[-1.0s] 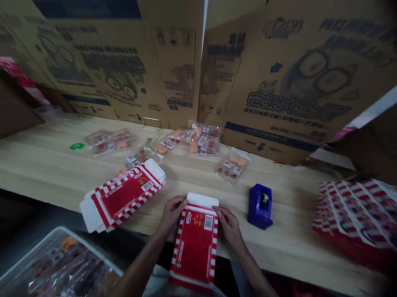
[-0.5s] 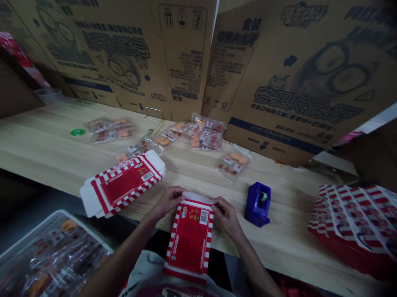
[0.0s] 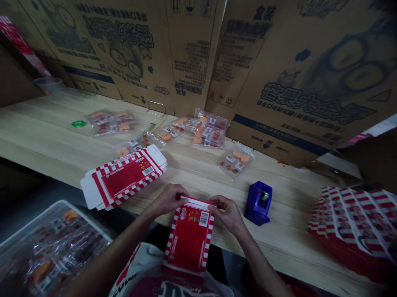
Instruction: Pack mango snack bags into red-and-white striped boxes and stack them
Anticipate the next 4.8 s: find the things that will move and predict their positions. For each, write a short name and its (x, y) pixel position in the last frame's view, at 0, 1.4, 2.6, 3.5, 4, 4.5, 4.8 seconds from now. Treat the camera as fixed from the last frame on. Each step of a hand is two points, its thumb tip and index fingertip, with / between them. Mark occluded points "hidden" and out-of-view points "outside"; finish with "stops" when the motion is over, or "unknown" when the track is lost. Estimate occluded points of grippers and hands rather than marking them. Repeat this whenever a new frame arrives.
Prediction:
red-and-white striped box: (189, 238) (191, 236) (174, 232) (177, 223) (178, 219) (168, 206) (168, 208)
clear mango snack bag: (236, 160) (236, 160) (236, 160) (237, 157) (238, 156) (227, 198) (216, 210)
left hand: (186, 199)/(190, 200) (189, 203)/(188, 198) (201, 205)/(200, 206) unknown
right hand: (208, 205)/(208, 202) (267, 212)/(265, 214) (199, 215)/(206, 216) unknown

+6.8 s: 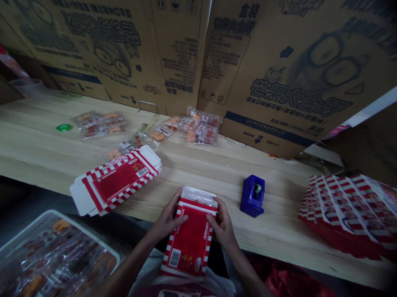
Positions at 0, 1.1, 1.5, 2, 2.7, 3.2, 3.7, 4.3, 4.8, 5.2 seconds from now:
red-and-white striped box: (190, 234) (187, 239) (188, 237) (187, 240) (188, 238) (191, 239) (191, 236) (189, 240) (188, 239) (188, 243)
left hand: (188, 216)/(183, 189) (187, 208)/(184, 210) (185, 209)/(186, 197) (187, 208)/(183, 211) (185, 202)/(185, 208) (182, 201)/(184, 201) (183, 204)/(186, 200) (187, 210)/(179, 207) (183, 202)/(183, 191) (186, 205)/(187, 210)
right hand: (208, 215)/(213, 199) (206, 207)/(202, 215) (207, 206)/(205, 215) (203, 208)/(205, 219) (206, 207)/(211, 198) (209, 206)/(211, 205) (212, 206)/(216, 201) (208, 207)/(212, 203) (208, 206)/(204, 203) (205, 209)/(204, 211)

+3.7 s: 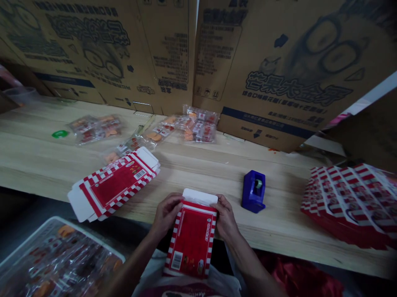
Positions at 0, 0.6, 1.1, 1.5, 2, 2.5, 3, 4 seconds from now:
red-and-white striped box: (192, 237) (190, 240) (189, 239) (189, 244) (189, 245) (189, 245) (191, 246) (194, 245)
left hand: (183, 204)/(185, 200) (187, 210)/(179, 208) (183, 203)/(183, 191) (185, 206)/(187, 210) (186, 204)/(185, 208) (187, 214)/(190, 210) (191, 209)/(188, 212) (198, 210)/(196, 209)
right hand: (212, 205)/(216, 199) (208, 207)/(212, 201) (208, 205)/(204, 203) (205, 208)/(204, 211) (204, 205)/(206, 209) (206, 215)/(205, 213) (216, 213)/(214, 212) (260, 211)/(258, 213)

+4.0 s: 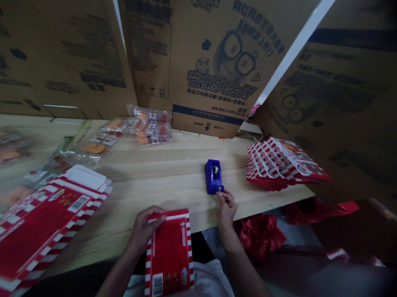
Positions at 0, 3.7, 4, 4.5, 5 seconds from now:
red-and-white striped box: (40, 227) (12, 235) (10, 230) (3, 235) outside
left hand: (167, 215)/(165, 215) (73, 229)/(53, 191) (70, 219)/(43, 188) (64, 225)/(41, 188) (46, 219)/(25, 183)

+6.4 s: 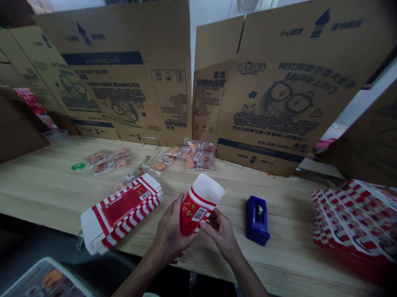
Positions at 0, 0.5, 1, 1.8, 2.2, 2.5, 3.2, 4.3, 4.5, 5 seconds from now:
red-and-white striped box: (194, 213) (203, 217) (198, 248) (198, 263) (197, 268) (199, 269) (199, 268) (187, 245) (175, 248) (167, 275)
left hand: (193, 231)/(183, 193) (188, 218)/(187, 224) (186, 218)/(188, 205) (190, 218)/(190, 211) (190, 222)/(190, 231) (191, 221)/(194, 224) (193, 231)/(194, 231) (184, 205)/(185, 202) (190, 208)/(190, 209) (198, 229)/(196, 232)
right hand: (200, 223)/(200, 208) (217, 209)/(215, 203) (212, 227)/(208, 223) (216, 225)/(217, 211) (215, 227)/(211, 227) (214, 227)/(214, 222) (216, 234)/(217, 237) (264, 238)/(261, 240) (261, 241)/(260, 244) (202, 243)/(207, 248)

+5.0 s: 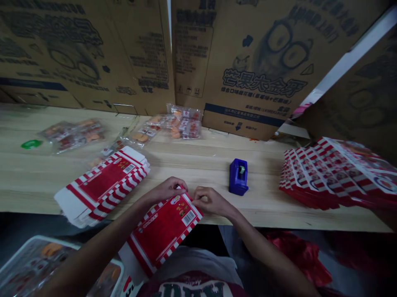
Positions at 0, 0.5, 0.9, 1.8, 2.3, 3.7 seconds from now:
red-and-white striped box: (163, 231) (162, 226) (163, 218) (184, 195) (183, 196) (175, 199)
clear mango snack bag: hidden hidden hidden hidden (81, 135) (231, 215)
left hand: (189, 192)/(186, 194) (183, 188)/(182, 190) (173, 182)/(175, 183) unknown
right hand: (193, 202)/(198, 205) (185, 198)/(187, 196) (184, 186)/(188, 189) (181, 181)/(178, 179) (187, 178)/(187, 177) (236, 199)/(231, 184)

